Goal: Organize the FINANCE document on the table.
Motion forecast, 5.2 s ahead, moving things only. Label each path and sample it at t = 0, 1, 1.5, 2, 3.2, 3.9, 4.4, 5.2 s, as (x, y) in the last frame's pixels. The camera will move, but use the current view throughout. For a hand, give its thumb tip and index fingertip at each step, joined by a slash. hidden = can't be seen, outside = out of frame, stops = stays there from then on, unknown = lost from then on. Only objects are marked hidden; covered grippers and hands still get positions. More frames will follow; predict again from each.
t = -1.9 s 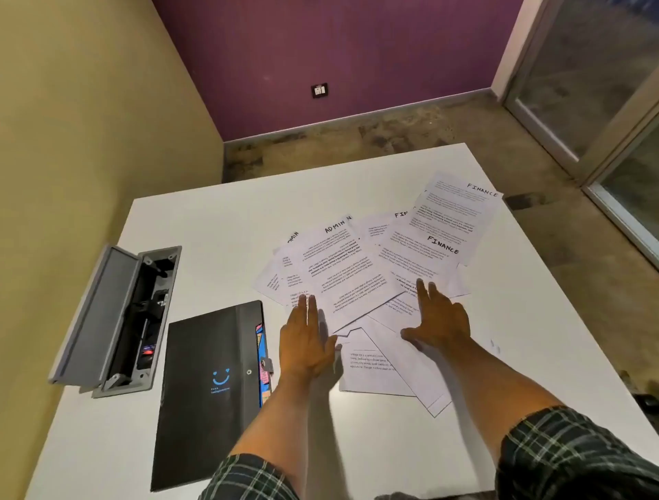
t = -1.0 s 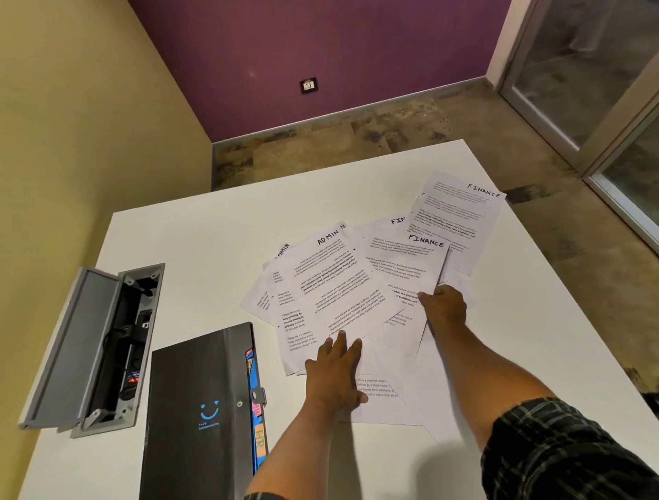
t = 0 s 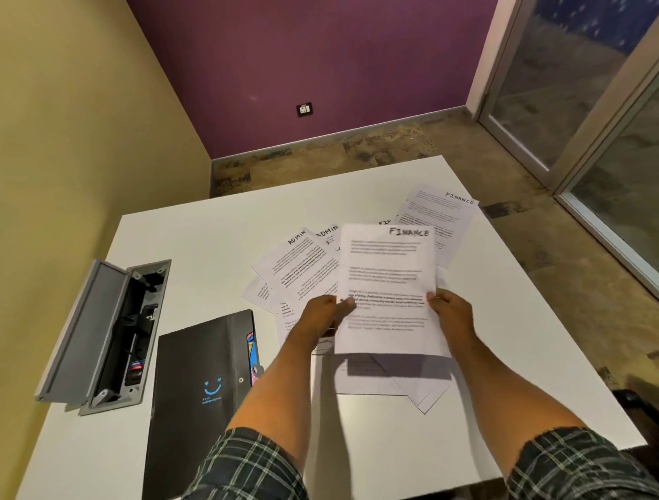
FINANCE sheet: (389, 291) (339, 298) (338, 303) (342, 302) hidden hidden hidden hidden
FINANCE sheet: (438, 219) (438, 219) (421, 202) (413, 203) (334, 320) (329, 323) (323, 323) (286, 366)
FINANCE sheet: (368, 229) (368, 229) (368, 229) (368, 229) (368, 229) (395, 244) (379, 233) hidden
FINANCE sheet: hidden hidden hidden hidden hidden hidden (379, 242) (338, 311)
left hand: (350, 305)/(346, 315) (313, 317)/(313, 316) (315, 323)/(314, 323) (314, 327)/(309, 329) (293, 370)/(298, 357) (285, 373)/(292, 364) (278, 364)/(286, 352) (265, 378)/(271, 368)
right hand: (427, 297)/(424, 303) (404, 258)/(408, 234) (393, 248)/(403, 226) (410, 243)/(404, 237) (416, 272)/(441, 273) (425, 268)/(434, 265) (414, 256)/(418, 258) (345, 359)/(347, 359)

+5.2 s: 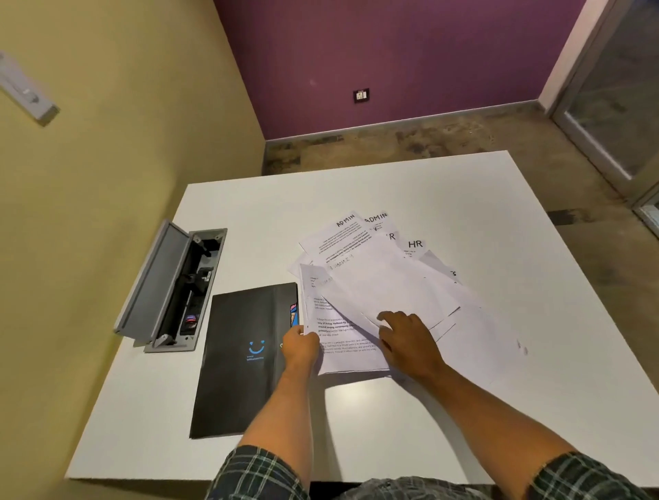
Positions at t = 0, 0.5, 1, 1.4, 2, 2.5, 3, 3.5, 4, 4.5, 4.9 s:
FINANCE sheet: (338, 332) (325, 326) hidden hidden hidden hidden hidden hidden hidden hidden hidden
FINANCE sheet: hidden hidden hidden (389, 286) (389, 286) (400, 287) (414, 270) (390, 281) (368, 334) (344, 352) (364, 336)
FINANCE sheet: (383, 294) (353, 299) (357, 306) (353, 338) (350, 342) (338, 327) (335, 340) (338, 352) hidden hidden hidden
left hand: (307, 346)/(313, 338) (299, 349)/(303, 327) (306, 347)/(317, 338) (315, 332)/(319, 335) (310, 347)/(311, 337) (300, 332)/(289, 325) (309, 338)/(302, 340) (314, 358)/(307, 342) (320, 355)/(317, 342) (320, 367)/(318, 344) (330, 352)/(335, 331)
right hand: (385, 341)/(387, 341) (369, 287)/(379, 295) (413, 300)/(417, 308) (404, 337)/(412, 347) (400, 351)/(401, 302) (401, 335)/(397, 315) (437, 295)/(439, 301) (419, 301)/(422, 296) (406, 371)/(415, 384) (408, 348)/(429, 363) (392, 318)/(384, 313)

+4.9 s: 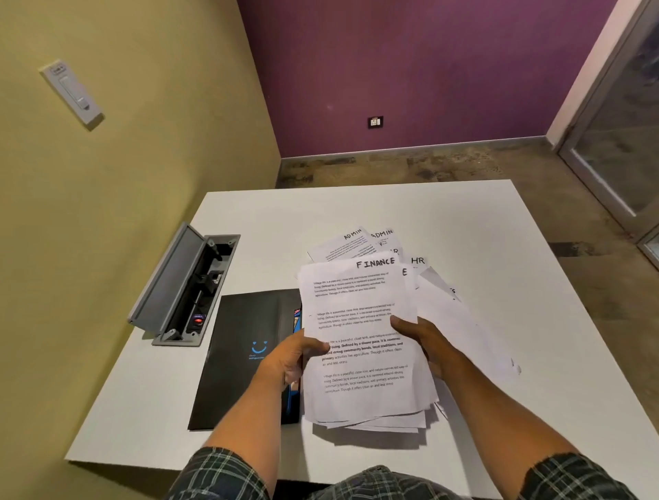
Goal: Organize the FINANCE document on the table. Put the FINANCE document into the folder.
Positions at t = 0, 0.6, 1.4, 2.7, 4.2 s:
FINANCE sheet: (362, 338) (375, 296) (365, 337) (380, 355) (352, 284)
left hand: (329, 351)/(336, 334) (355, 313)/(348, 294) (299, 335)/(307, 362) (264, 370)/(259, 355) (245, 353)/(249, 313)
right hand: (390, 323)/(383, 320) (398, 299)/(403, 284) (393, 348)/(391, 338) (404, 365)/(404, 358) (374, 307)/(377, 298)

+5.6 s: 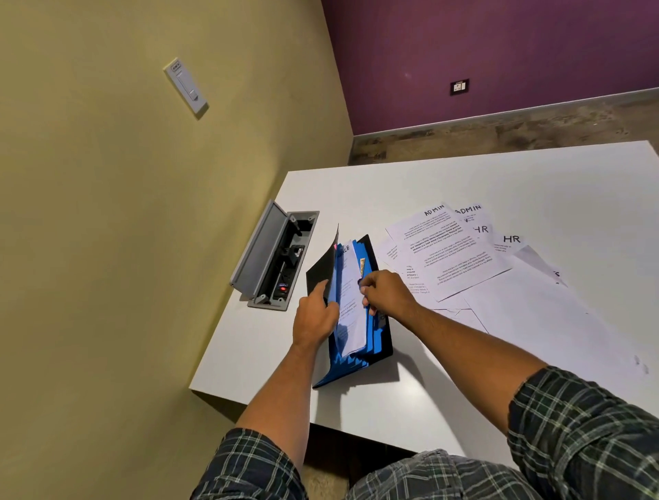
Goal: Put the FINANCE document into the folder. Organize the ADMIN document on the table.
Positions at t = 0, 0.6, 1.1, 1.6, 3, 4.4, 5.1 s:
black expanding folder: (348, 314) (353, 316) (352, 318) (335, 340) stops
ADMIN sheet: (447, 250) (447, 250) (447, 250) (447, 250) (446, 235) (482, 242) (486, 248)
ADMIN sheet: (414, 276) (414, 276) (414, 276) (414, 276) (414, 276) (432, 253) (426, 259)
left hand: (334, 300)/(330, 284) (339, 299)/(333, 286) (342, 305)/(336, 293) (366, 354)/(355, 334) (417, 298)/(409, 291) (414, 277)/(413, 283) (394, 283)/(401, 267)
right hand: (366, 286)/(366, 287) (369, 301)/(379, 299) (363, 315)/(377, 315) (439, 323)/(437, 314) (457, 289)/(453, 267) (506, 316)/(507, 284) (505, 311)/(495, 292)

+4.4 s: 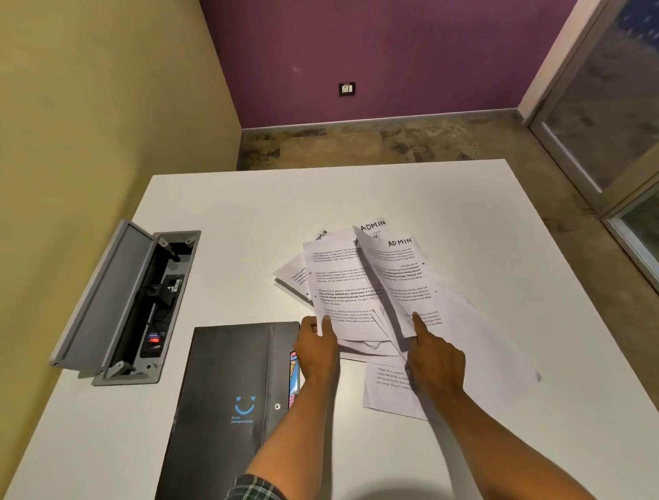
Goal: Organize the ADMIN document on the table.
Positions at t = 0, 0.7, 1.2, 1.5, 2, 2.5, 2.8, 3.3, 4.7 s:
ADMIN sheet: (399, 280) (402, 287) (428, 326) (412, 325) (406, 321) (446, 332) (453, 329) hidden hidden
ADMIN sheet: (343, 287) (337, 295) (339, 292) (350, 334) (356, 350) (380, 359) (391, 347) (394, 307) (394, 319)
ADMIN sheet: (295, 274) (295, 274) (295, 274) (295, 274) (295, 274) (295, 274) (295, 274) (321, 274) (314, 278)
left hand: (326, 319)/(325, 325) (303, 331)/(309, 307) (312, 359)/(311, 332) (344, 386)/(322, 371) (342, 398)/(334, 372) (354, 411)/(356, 386) (365, 383)/(362, 370) (310, 301)/(302, 296) (274, 276)/(268, 276)
right hand: (423, 351)/(420, 313) (421, 345)/(409, 323) (408, 385)/(406, 355) (398, 381)/(397, 376) (400, 396)/(400, 386) (410, 374)/(407, 357) (410, 379)/(412, 358) (416, 332)/(422, 321) (417, 335)/(425, 328)

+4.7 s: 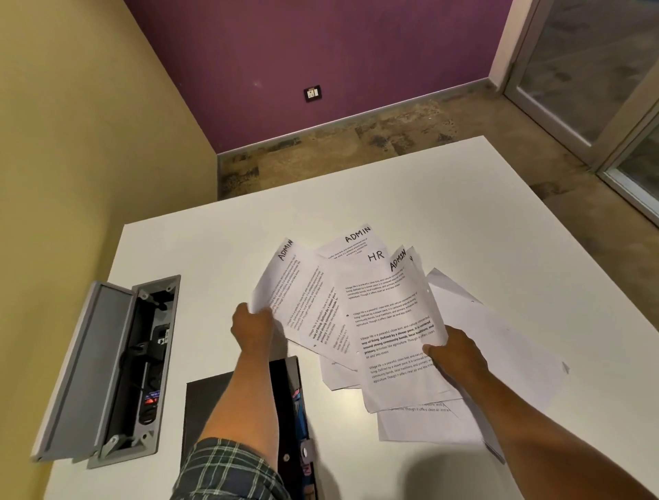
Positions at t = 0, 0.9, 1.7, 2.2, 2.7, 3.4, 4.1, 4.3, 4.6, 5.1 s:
ADMIN sheet: (307, 301) (370, 335) (397, 315) (386, 304) (387, 304) (395, 316) hidden hidden hidden hidden
ADMIN sheet: (348, 245) (348, 245) (348, 245) (340, 248) (343, 244) (260, 242) (358, 325) (377, 337) (387, 349) (380, 309)
left hand: (260, 312)/(255, 313) (299, 289)/(299, 297) (317, 279)/(317, 277) (316, 264)/(302, 261) (316, 254)/(308, 257) (188, 205)/(187, 202) (275, 253)/(275, 259) (293, 279)/(277, 275) (316, 277)/(307, 277) (371, 347)/(357, 319)
right hand: (424, 347)/(432, 336) (422, 355)/(415, 339) (424, 331)/(432, 328) (432, 334)/(439, 335) (432, 335)/(439, 336) (435, 334)/(437, 334) (433, 334)/(424, 337) (453, 326)/(449, 339) (423, 349)/(408, 330) (420, 330)/(432, 304)

